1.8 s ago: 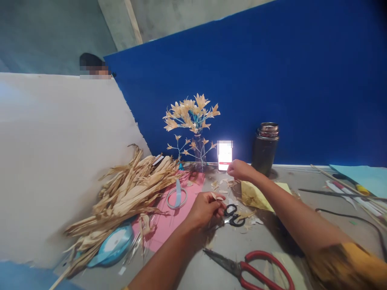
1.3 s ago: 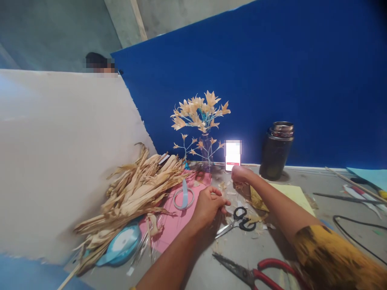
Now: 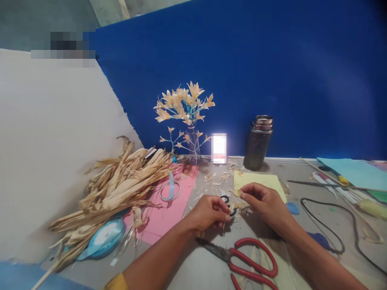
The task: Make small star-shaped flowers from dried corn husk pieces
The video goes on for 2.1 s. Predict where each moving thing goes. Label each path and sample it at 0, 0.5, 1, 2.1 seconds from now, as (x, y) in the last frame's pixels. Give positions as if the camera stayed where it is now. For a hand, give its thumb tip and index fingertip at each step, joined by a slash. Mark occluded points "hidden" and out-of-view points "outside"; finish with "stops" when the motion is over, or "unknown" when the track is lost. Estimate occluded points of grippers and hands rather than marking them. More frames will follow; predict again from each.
small corn husk flower: (224, 194) (224, 195) (229, 200) (240, 177)
blue hot glue gun: (314, 238) (314, 238) (275, 215) (317, 189)
left hand: (234, 219)/(228, 213) (228, 194)/(227, 210) (231, 201)/(230, 208) (243, 174)/(240, 178)
right hand: (240, 193)/(240, 196) (239, 201)/(233, 197) (270, 209)/(274, 216) (310, 200)/(302, 210)

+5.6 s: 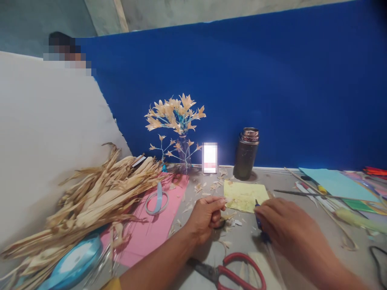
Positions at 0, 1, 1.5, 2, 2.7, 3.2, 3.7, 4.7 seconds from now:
small corn husk flower: (224, 201) (225, 212) (225, 218) (230, 217) stops
blue hot glue gun: (262, 222) (281, 235) stops
left hand: (229, 202)/(223, 206) (221, 236)/(223, 236) (224, 221)/(221, 220) (230, 221)/(226, 222) (232, 219)/(229, 224) (232, 219)/(228, 224) (235, 223)/(230, 229) (235, 225)/(231, 228)
right hand: (262, 213)/(260, 222) (247, 205)/(246, 210) (248, 205)/(249, 209) (235, 213)/(236, 219) (234, 213)/(234, 218) (233, 215)/(233, 220) stops

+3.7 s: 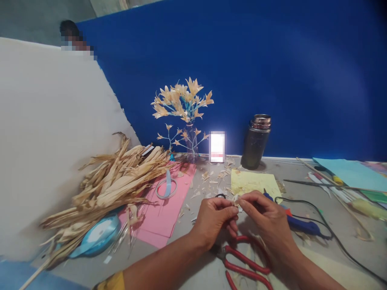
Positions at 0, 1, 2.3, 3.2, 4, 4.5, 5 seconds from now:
small corn husk flower: (237, 204) (236, 204) (234, 207) (237, 210) (236, 210) (237, 213) (237, 218)
left hand: (242, 208)/(237, 214) (242, 210)/(237, 213) (239, 207)/(239, 218) (237, 211)/(236, 221) (239, 213)/(237, 223) (242, 213)/(238, 222) (243, 220)/(240, 227)
right hand: (239, 201)/(240, 206) (240, 202)/(240, 207) (239, 209)/(243, 217) (240, 211)/(242, 216) (241, 211)/(238, 210) (236, 216)/(241, 217) (237, 218)/(241, 220)

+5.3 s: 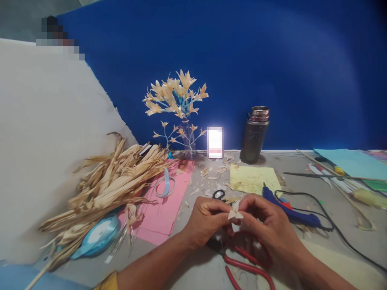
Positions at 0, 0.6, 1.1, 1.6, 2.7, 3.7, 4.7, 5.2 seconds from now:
small corn husk flower: (235, 213) (237, 212) (237, 213) (237, 213) (232, 205) (241, 214) (240, 219) (239, 213)
left hand: (241, 217)/(239, 222) (239, 215)/(238, 220) (235, 213)/(237, 221) (233, 212)/(237, 216) (234, 204)/(233, 214) (239, 216)/(238, 221) (242, 227)/(236, 225) (240, 218)/(237, 222)
right hand: (235, 213)/(240, 218) (242, 214)/(239, 217) (240, 213)/(239, 218) (237, 215)/(234, 216) (237, 210)/(233, 212) (238, 214)/(240, 219) (242, 218)/(236, 218) (241, 210)/(246, 220)

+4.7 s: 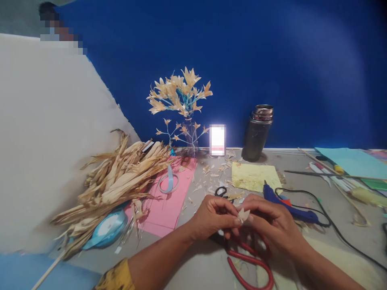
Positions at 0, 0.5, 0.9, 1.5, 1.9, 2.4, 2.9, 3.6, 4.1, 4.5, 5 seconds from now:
small corn husk flower: (243, 215) (241, 210) (240, 207) (237, 203) (240, 205) (243, 215) (244, 215) (240, 211) (240, 211) (243, 217) (238, 204)
left hand: (245, 223)/(238, 221) (243, 215)/(239, 218) (239, 208)/(239, 217) (236, 205)/(234, 214) (241, 209)/(238, 221) (241, 214)/(238, 211) (238, 214)/(241, 218) (239, 214)/(239, 212) (238, 214)/(239, 210) (239, 213)/(239, 215) (238, 206)/(233, 210)
right hand: (245, 215)/(239, 215) (244, 207)/(248, 216) (243, 208)/(249, 218) (246, 204)/(247, 217) (246, 201)/(249, 217) (243, 208)/(247, 217) (247, 205)/(251, 215) (243, 207)/(244, 215) (244, 207)/(245, 214) (243, 208)/(243, 217) (243, 208)/(240, 213)

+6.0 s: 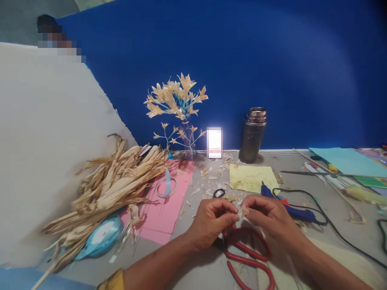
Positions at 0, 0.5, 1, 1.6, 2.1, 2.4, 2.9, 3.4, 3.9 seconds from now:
small corn husk flower: (240, 215) (240, 216) (240, 217) (236, 209) (233, 206) (229, 201) (207, 179) (221, 193) (232, 205)
left hand: (242, 217)/(237, 216) (242, 218)/(238, 218) (240, 217)/(236, 218) (238, 210)/(231, 212) (235, 208)/(230, 210) (234, 205)/(229, 211) (212, 184)/(208, 187) (224, 197)/(217, 199) (235, 210)/(229, 211)
right hand: (240, 210)/(242, 216) (240, 211)/(242, 220) (241, 209)/(240, 217) (241, 204)/(239, 213) (238, 208)/(237, 216) (240, 206)/(245, 221) (236, 209)/(240, 228) (236, 221)/(244, 234) (235, 210)/(237, 216)

